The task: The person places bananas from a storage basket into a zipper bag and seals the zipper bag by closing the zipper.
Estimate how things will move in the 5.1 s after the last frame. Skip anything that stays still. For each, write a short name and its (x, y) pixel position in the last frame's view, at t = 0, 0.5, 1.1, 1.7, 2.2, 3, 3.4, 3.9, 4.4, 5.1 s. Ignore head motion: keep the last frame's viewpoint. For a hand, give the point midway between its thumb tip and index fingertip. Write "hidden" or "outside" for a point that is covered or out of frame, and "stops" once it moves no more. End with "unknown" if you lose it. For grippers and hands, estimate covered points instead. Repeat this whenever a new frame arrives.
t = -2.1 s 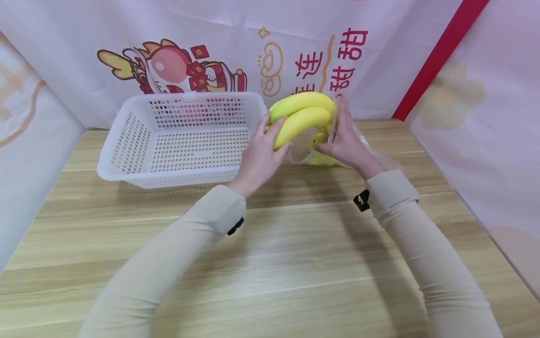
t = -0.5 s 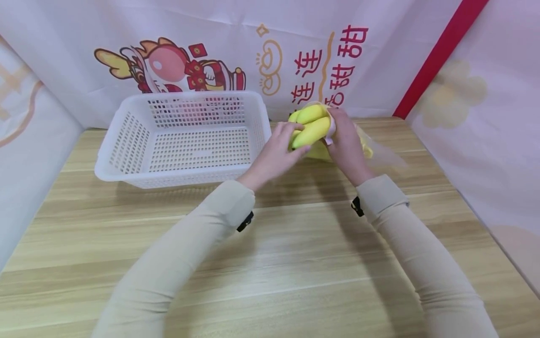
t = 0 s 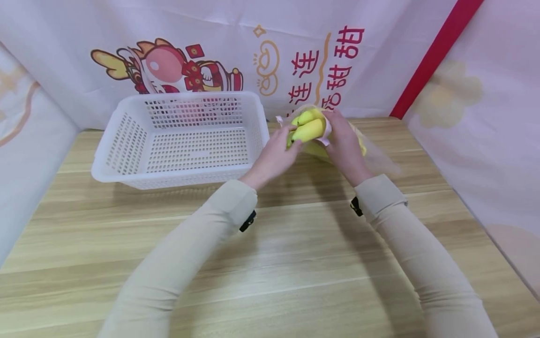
clear zipper bag with pink seal: (333, 141) (330, 140) (326, 139) (325, 130) (333, 128) (328, 132) (332, 136) (332, 129) stops
yellow banana bunch: (309, 127) (308, 129) (306, 129) (319, 124) (337, 121) (337, 128) (337, 132) (330, 131) (331, 130) (332, 136)
yellow banana bunch: (319, 150) (320, 149) (317, 147) (323, 142) (325, 145) (318, 157) (317, 163) (310, 164) stops
left hand: (296, 133) (296, 132) (294, 134) (275, 127) (271, 116) (265, 96) (272, 106) (273, 103) (281, 101) (290, 99)
right hand: (313, 125) (308, 129) (306, 123) (325, 102) (350, 87) (354, 82) (365, 80) (379, 72) (387, 58) (298, 69)

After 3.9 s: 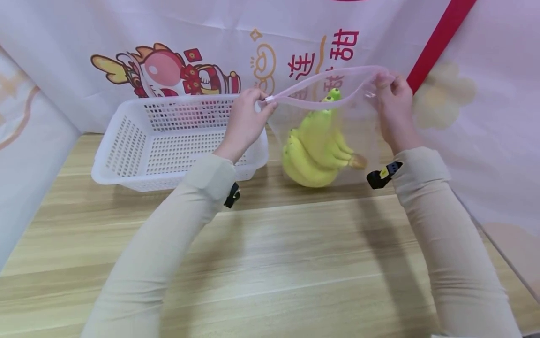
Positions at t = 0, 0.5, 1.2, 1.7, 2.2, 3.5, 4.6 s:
left hand: (270, 105) (278, 103) (286, 101) (282, 102) (281, 103) (279, 102) (295, 97)
right hand: (372, 74) (379, 60) (293, 72) (274, 88) (279, 101) (296, 99) (297, 102)

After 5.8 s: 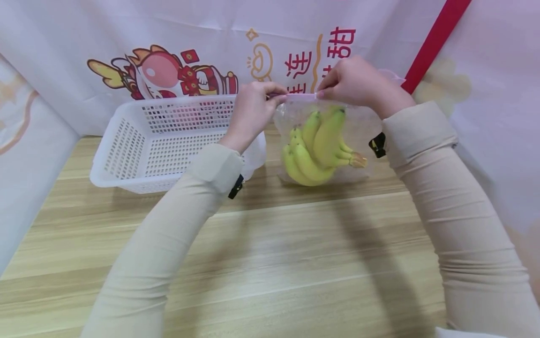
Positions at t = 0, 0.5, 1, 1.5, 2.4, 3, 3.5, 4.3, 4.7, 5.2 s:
clear zipper bag with pink seal: (327, 135) (325, 134) (326, 133) (325, 133) (323, 134) (322, 133) (321, 134) (316, 134) stops
left hand: (285, 96) (281, 95) (287, 94) (284, 93) (277, 94) (274, 94) (272, 94) (262, 95) stops
right hand: (311, 98) (310, 97) (307, 98) (313, 98) (324, 92) (328, 91) (332, 90) (335, 88) (333, 89) (331, 91)

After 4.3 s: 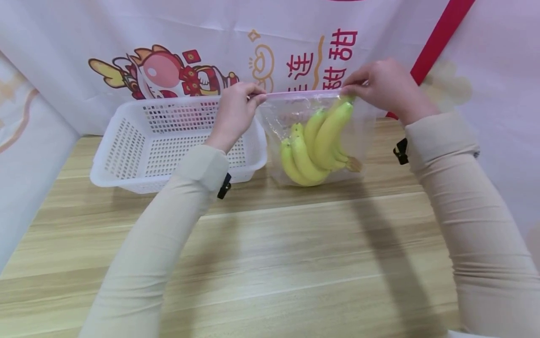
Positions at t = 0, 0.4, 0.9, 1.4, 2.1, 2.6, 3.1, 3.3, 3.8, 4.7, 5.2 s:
right hand: (337, 90) (334, 90) (333, 92) (336, 91) (341, 87) (335, 87) (344, 86) (347, 85) (358, 81) (364, 79) (357, 87)

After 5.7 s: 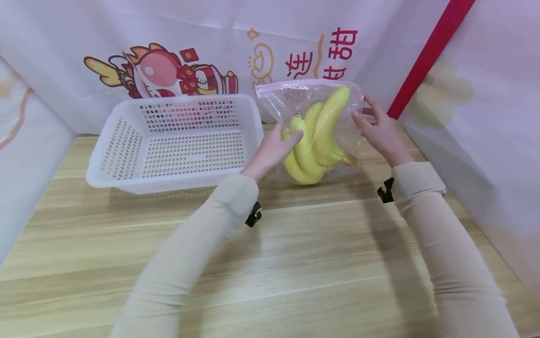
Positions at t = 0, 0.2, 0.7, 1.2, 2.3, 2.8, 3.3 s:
clear zipper bag with pink seal: (314, 130) (314, 130) (312, 143) (312, 147) (306, 146) (316, 142) hidden
yellow banana bunch: (326, 128) (325, 127) (319, 134) (318, 135) (315, 132) (327, 127) hidden
yellow banana bunch: (302, 159) (304, 160) (305, 170) (305, 165) (303, 163) (314, 158) hidden
left hand: (288, 123) (290, 132) (283, 139) (285, 145) (287, 151) (299, 148) unknown
right hand: (353, 102) (347, 110) (334, 129) (337, 138) (322, 146) (335, 142) unknown

